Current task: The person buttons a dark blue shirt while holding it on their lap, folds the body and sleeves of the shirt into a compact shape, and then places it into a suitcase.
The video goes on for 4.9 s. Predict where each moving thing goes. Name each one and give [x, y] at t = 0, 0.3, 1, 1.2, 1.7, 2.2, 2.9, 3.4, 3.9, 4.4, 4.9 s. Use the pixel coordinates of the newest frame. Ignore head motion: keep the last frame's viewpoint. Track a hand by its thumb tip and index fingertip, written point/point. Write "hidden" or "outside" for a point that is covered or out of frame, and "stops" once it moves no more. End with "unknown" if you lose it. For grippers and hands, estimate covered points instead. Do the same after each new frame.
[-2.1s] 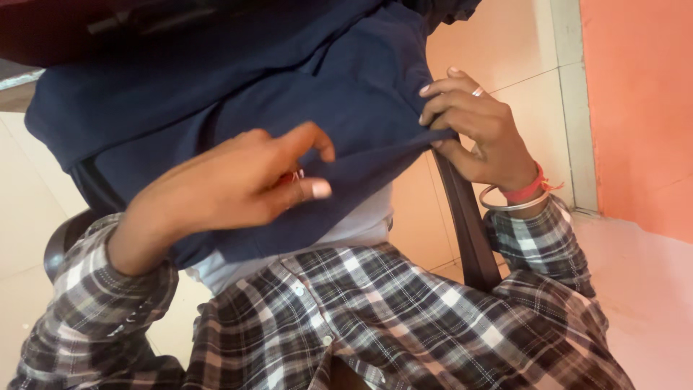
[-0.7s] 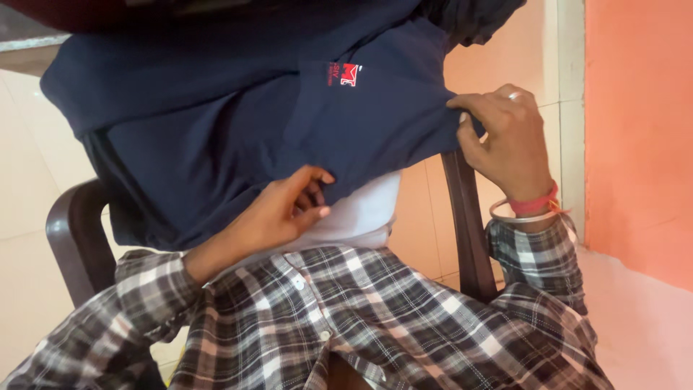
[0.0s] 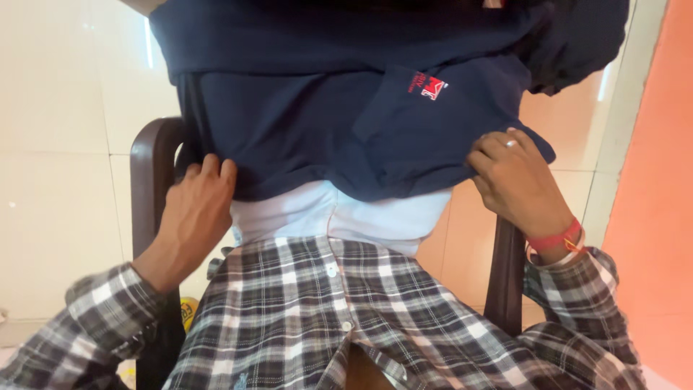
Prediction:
navy blue polo shirt: [346, 103] [336, 105] [343, 91] [335, 70] [334, 67] [339, 62] [349, 70] [367, 61] [380, 63] [361, 63] [336, 65]
left hand: [214, 198]/[222, 180] [219, 190]/[225, 181] [181, 144]/[200, 123] [149, 55]/[156, 35] [142, 53]/[145, 49] [165, 64]/[177, 80] [142, 56]/[110, 29] [327, 88]/[334, 37] [330, 23]/[334, 16] [286, 126]/[295, 72] [166, 55]/[166, 61]
right hand: [475, 175]/[471, 163] [476, 180]/[477, 166] [488, 159]/[491, 147] [509, 106]/[515, 94] [501, 93]/[511, 88] [497, 84]/[505, 79] [512, 62]/[522, 62] [529, 118]/[526, 113] [581, 63]/[581, 69] [507, 99]/[520, 67] [486, 98]/[490, 70]

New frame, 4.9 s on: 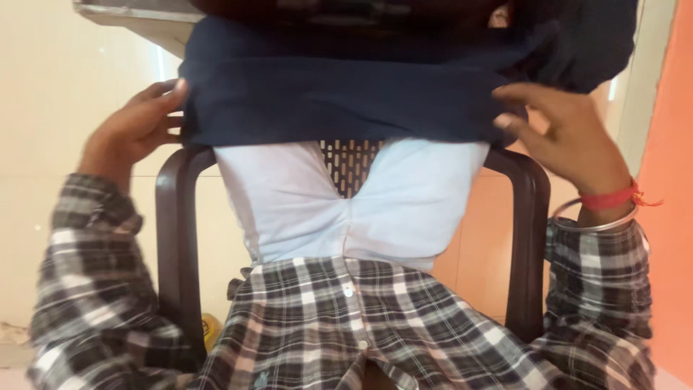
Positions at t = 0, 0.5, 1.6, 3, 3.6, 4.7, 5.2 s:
navy blue polo shirt: [346, 89] [312, 92] [371, 96] [417, 94] [424, 96] [385, 86] [365, 100]
left hand: [182, 83]/[181, 86] [170, 77]/[190, 81] [252, 74]/[233, 24] [322, 63]/[300, 77] [346, 79]/[313, 85] [272, 71]/[260, 41] [250, 108]/[240, 78]
right hand: [498, 120]/[502, 91] [320, 103]/[311, 87] [325, 88]/[278, 81] [358, 97]/[364, 72] [398, 91]/[419, 70] outside [501, 50]/[510, 48]

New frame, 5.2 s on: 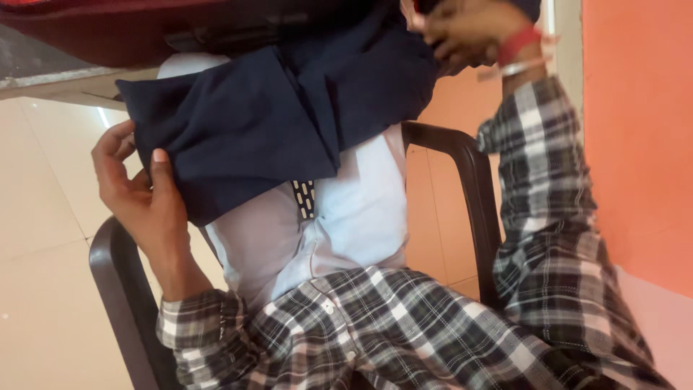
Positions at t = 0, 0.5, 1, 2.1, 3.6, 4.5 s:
navy blue polo shirt: [287, 114] [282, 112] [283, 112] [200, 141] [204, 185] [200, 189]
left hand: [160, 155]/[136, 127] [250, 128]/[213, 85] [254, 136]/[228, 96] [204, 179]/[126, 143] [95, 152]/[60, 135] [171, 258]/[143, 230]
right hand: [413, 31]/[423, 26] [394, 52]/[380, 52] [394, 61]/[385, 31] [255, 144]/[239, 116] [263, 151]/[252, 130] [261, 137]/[257, 122]

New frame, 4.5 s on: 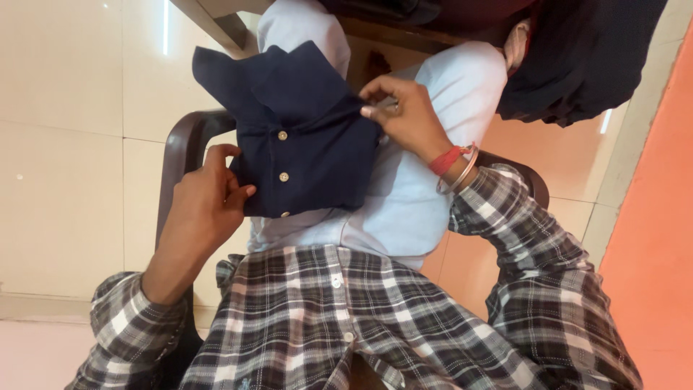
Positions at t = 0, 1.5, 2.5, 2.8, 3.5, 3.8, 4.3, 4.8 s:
left hand: [248, 187]/[235, 152] [323, 140]/[332, 136] [322, 142]/[326, 90] [281, 106]/[280, 89] [235, 120]/[233, 75] [234, 125]/[242, 48] [260, 83]/[247, 70] [236, 79]/[243, 68]
right hand: [362, 110]/[364, 95] [359, 103]/[364, 25] [358, 128]/[344, 125] [361, 112]/[348, 103] [376, 86]/[370, 84] [356, 116]/[351, 106] [358, 113]/[356, 105] [380, 77]/[379, 80]

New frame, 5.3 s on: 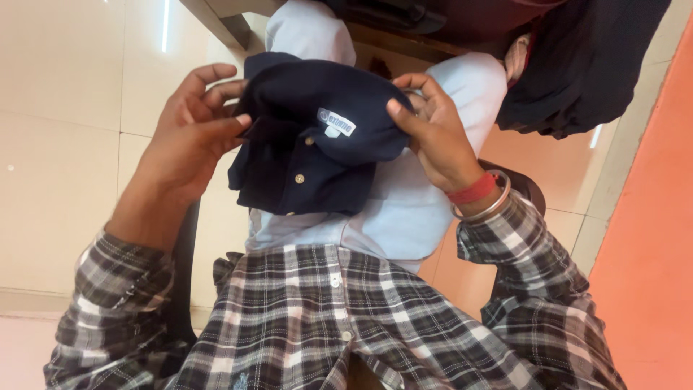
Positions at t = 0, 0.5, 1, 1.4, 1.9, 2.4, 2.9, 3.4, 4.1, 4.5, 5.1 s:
navy blue polo shirt: [312, 135] [309, 136] [313, 137] [315, 138] [317, 136] [312, 134] [311, 133] [313, 125] [315, 119] [317, 119] [316, 103]
left hand: [242, 119]/[233, 70] [237, 114]/[217, 71] [228, 108]/[245, 96] [226, 106]/[233, 86] [271, 114]/[257, 98] [231, 82]/[214, 49] [283, 141]/[242, 92] [267, 120]/[243, 92] [255, 130]/[238, 129] [285, 147]/[242, 118] [268, 130]/[245, 101]
right hand: [392, 106]/[395, 85] [397, 129]/[389, 110] [405, 122]/[381, 127] [426, 109]/[394, 114] [411, 99]/[395, 95] [394, 116]/[398, 87] [362, 144]/[368, 121] [387, 110]/[374, 102] [392, 95]/[381, 113] [377, 111]/[373, 112] [380, 95]/[377, 79]

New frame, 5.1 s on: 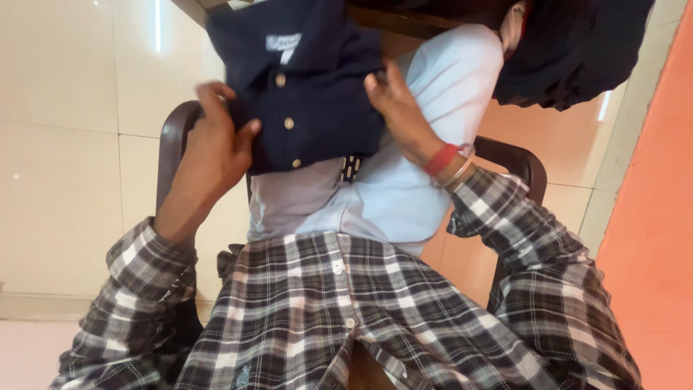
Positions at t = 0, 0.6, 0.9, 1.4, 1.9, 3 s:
navy blue polo shirt: [303, 92] [296, 100] [296, 97] [307, 98] [301, 49] outside
left hand: [255, 123]/[228, 94] [319, 155]/[294, 76] [309, 159]/[283, 72] [280, 141]/[253, 83] [240, 64]/outside outside
right hand: [370, 79]/[366, 62] [319, 146]/[329, 72] [321, 143]/[339, 67] [354, 115]/[364, 87] [400, 74]/[393, 18] outside

